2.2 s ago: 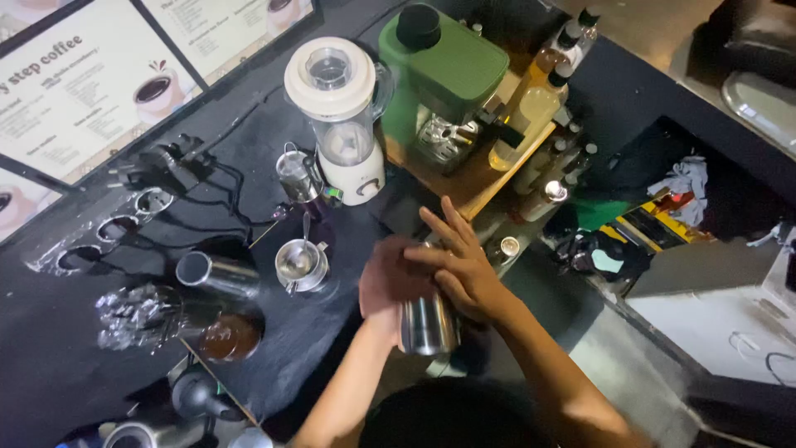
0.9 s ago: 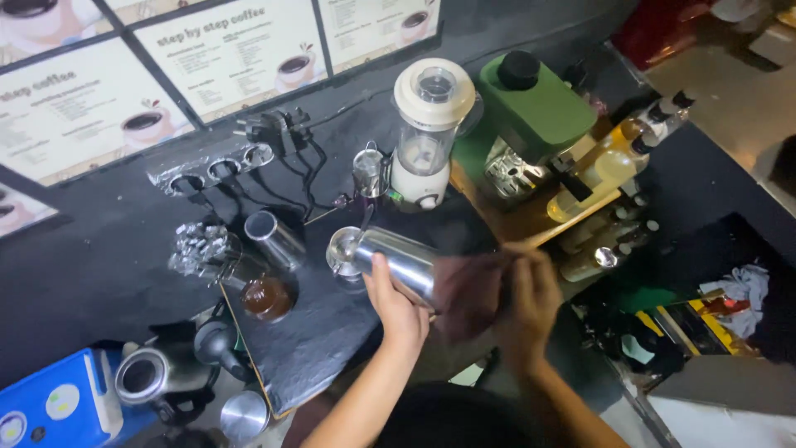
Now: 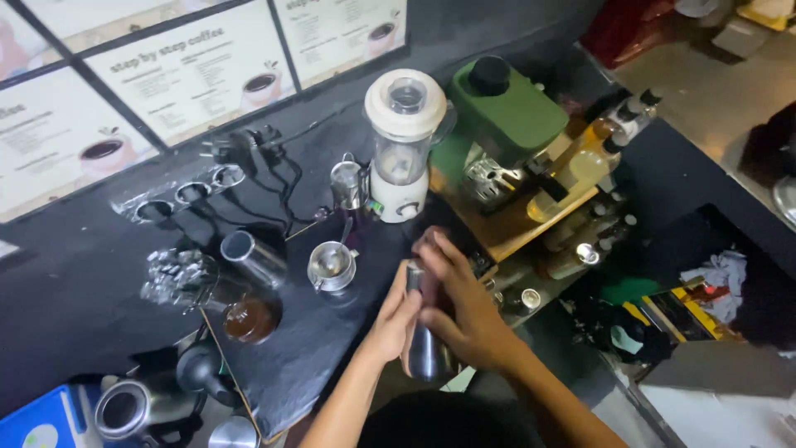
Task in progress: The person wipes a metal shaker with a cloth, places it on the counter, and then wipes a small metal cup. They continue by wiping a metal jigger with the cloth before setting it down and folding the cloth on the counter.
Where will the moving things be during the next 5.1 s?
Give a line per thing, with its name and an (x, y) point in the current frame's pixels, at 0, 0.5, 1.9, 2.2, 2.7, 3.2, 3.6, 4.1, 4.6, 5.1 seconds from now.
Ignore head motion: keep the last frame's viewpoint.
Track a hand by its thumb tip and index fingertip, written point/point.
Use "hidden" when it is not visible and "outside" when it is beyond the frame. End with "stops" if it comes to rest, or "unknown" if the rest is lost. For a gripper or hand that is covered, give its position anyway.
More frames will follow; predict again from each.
small steel shaker tin: (423, 326) (438, 316) (497, 313) (487, 313) (454, 309) (482, 312) (459, 318) (433, 328) (418, 303) (422, 303)
brown cloth: (434, 274) (464, 333) (546, 358) (524, 358) (488, 351) (517, 381) (478, 398) hidden hidden hidden
left hand: (414, 292)/(421, 257) (419, 292)/(448, 264) (469, 295)/(487, 269) (468, 309)/(493, 287) (453, 289)/(477, 272) (441, 294)/(465, 252) (426, 306)/(464, 247) (407, 251)/(431, 250) (405, 266)/(424, 256) (399, 275)/(421, 266)
right hand: (427, 315)/(427, 249) (442, 356)/(463, 282) (511, 366)/(547, 299) (519, 378)/(526, 310) (499, 338)/(507, 311) (510, 325)/(498, 306) (472, 332)/(459, 310) (477, 325)/(462, 313) (463, 320)/(456, 317) (451, 322)/(448, 316)

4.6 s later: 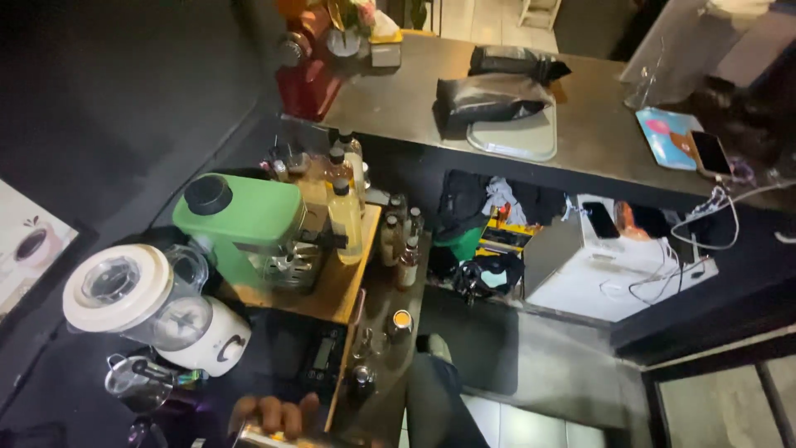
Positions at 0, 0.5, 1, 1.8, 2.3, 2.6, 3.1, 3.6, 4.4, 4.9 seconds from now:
small steel shaker tin: (284, 439) (289, 433) (294, 427) (305, 441) (286, 411) (313, 389) (319, 408) (326, 430) (298, 402) (254, 390)
brown cloth: hidden hidden hidden (365, 442) (365, 421) (342, 388) (319, 388) (349, 386) (322, 399) (295, 400)
left hand: (249, 415)/(258, 391) (257, 422)/(273, 393) (243, 426)/(258, 379) (284, 430)/(310, 374) (282, 420)/(298, 380) (318, 415)/(310, 379) (323, 431)/(332, 387) (301, 432)/(315, 399) (315, 415)/(290, 377) (264, 440)/(265, 393)
right hand: (334, 413)/(327, 415) (325, 425)/(320, 422) (337, 419)/(328, 412) (356, 434)/(333, 418) (384, 407)/(360, 389) (336, 421)/(328, 394) outside/(295, 413) (345, 379)/(310, 366) (342, 417)/(313, 363) outside/(277, 436)

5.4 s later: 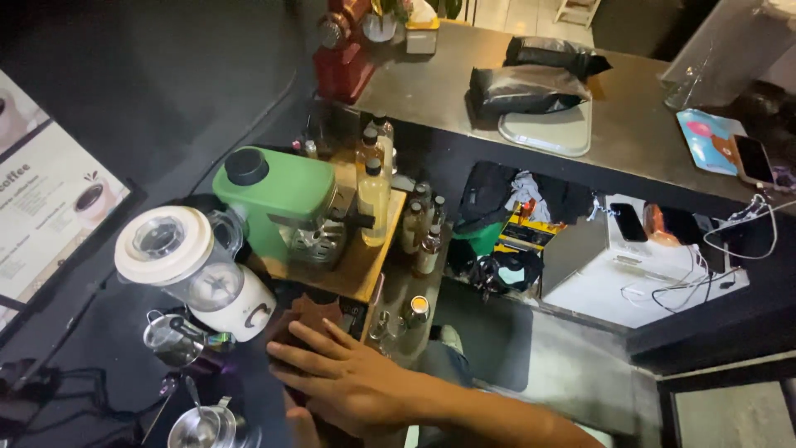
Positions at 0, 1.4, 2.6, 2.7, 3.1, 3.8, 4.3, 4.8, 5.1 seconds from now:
small steel shaker tin: hidden (319, 390) (278, 445) (276, 445) (295, 398) (291, 424) (287, 415) outside outside
brown cloth: (311, 336) (349, 409) (335, 437) (336, 436) (361, 377) (372, 397) (354, 377) (327, 405) (337, 405)
left hand: (289, 405)/(290, 356) (254, 413)/(262, 363) outside/(282, 400) outside/(267, 400) (297, 428)/(247, 388) (318, 428)/(259, 414) (319, 427)/(250, 409) outside outside
right hand: (305, 415)/(278, 375) (344, 437)/(316, 367) outside/(312, 425) outside/(321, 396) (354, 401)/(333, 340) (329, 402)/(321, 372) (312, 425)/(293, 376) (304, 390)/(290, 376) outside

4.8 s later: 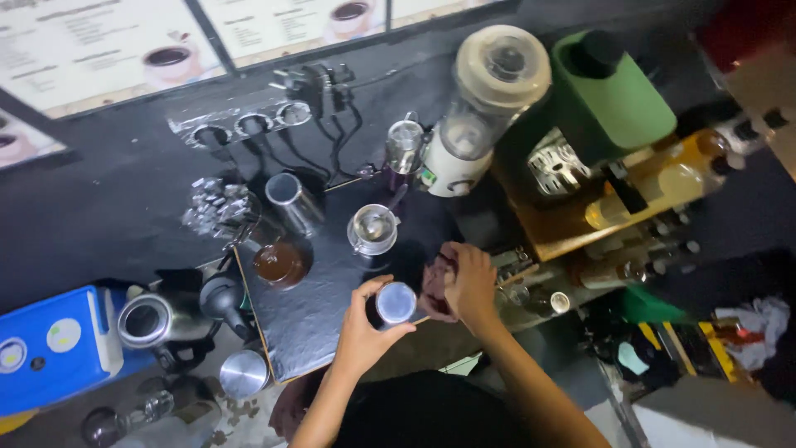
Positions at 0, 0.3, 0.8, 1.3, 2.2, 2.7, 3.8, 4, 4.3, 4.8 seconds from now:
small steel shaker tin: (393, 305) (393, 299) (349, 197) (339, 184) (333, 187) (337, 184) hidden hidden hidden (355, 197)
large steel shaker tin: (550, 302) (550, 302) (550, 302) (550, 302) (550, 302) (550, 302) (550, 302) (596, 320) (604, 327) (477, 305)
left hand: (414, 326)/(382, 281) (410, 318)/(375, 274) (359, 221)/(316, 172) (341, 204)/(315, 165) (325, 202)/(317, 173) (334, 207)/(329, 178) (565, 345)/(568, 311) (572, 334)/(580, 302) (591, 348)/(590, 311) (440, 295)/(449, 267)
right hand: (449, 265)/(452, 245) (406, 324)/(408, 266) (349, 224)/(349, 159) (339, 203)/(335, 156) (335, 203)/(328, 164) (341, 200)/(329, 151) (579, 331)/(586, 331) (579, 338)/(573, 336) (587, 348)/(581, 343) (491, 308)/(498, 280)

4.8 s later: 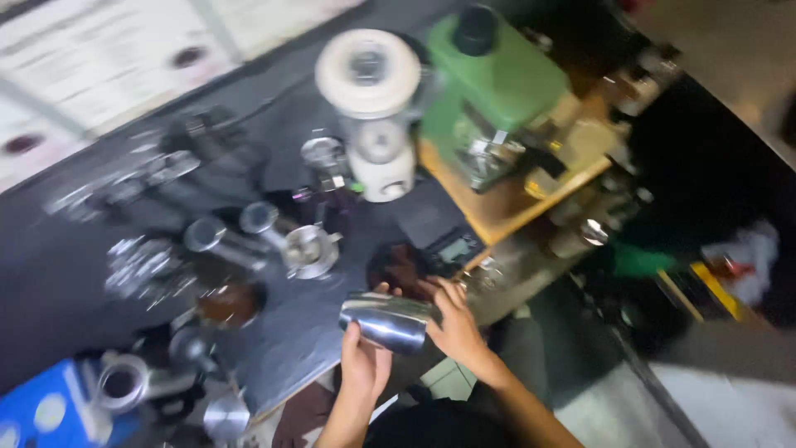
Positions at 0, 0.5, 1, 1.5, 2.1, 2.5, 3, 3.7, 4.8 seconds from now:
large steel shaker tin: (386, 322) (314, 322) (374, 368) (337, 303) (335, 290) (362, 356) (326, 305) (370, 351) (340, 308)
brown cloth: (404, 270) (364, 316) (351, 350) (343, 339) (354, 319) (348, 325) (336, 315) (347, 310) (386, 313)
left hand: (354, 319)/(369, 285) (269, 316)/(290, 285) (331, 297)/(379, 283) (314, 294)/(333, 270) (301, 297)/(317, 267) (311, 316)/(349, 279) (301, 301)/(323, 263) (333, 303)/(372, 287) (281, 299)/(317, 271)
right hand: (427, 312)/(427, 285) (378, 315)/(365, 300) (352, 345)/(336, 299) (351, 361)/(344, 298) (361, 323)/(363, 270) (355, 317)/(340, 271) (350, 319)/(336, 267) (338, 298)/(330, 289) (361, 309)/(355, 275)

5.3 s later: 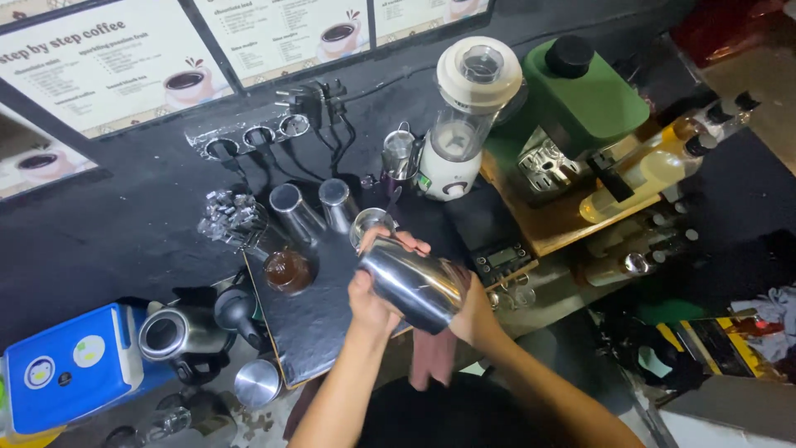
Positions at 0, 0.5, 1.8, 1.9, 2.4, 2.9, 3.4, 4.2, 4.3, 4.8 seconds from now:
large steel shaker tin: (413, 284) (416, 285) (380, 265) (392, 263) (414, 293) (383, 261) (387, 270) (402, 293) (403, 296) (437, 273)
brown cloth: (434, 352) (435, 364) (465, 287) (489, 253) (444, 247) (408, 317) (478, 299) (428, 366) (419, 372) hidden
left hand: (359, 270)/(388, 229) (372, 279)/(392, 232) (341, 245)/(368, 220) (355, 246)/(384, 232) (360, 252)/(406, 241) (330, 250)/(372, 229) (330, 255)/(367, 228) (326, 274)/(393, 232) (333, 262)/(402, 228) (424, 261)/(426, 227)
right hand: (428, 290)/(433, 266) (428, 297)/(424, 276) (498, 263)/(488, 241) (486, 276)/(485, 247) (457, 251)/(443, 238) (439, 310)/(428, 282) (447, 280)/(443, 262) (410, 299)/(396, 279) (410, 301)/(398, 277) (456, 262)/(433, 245)

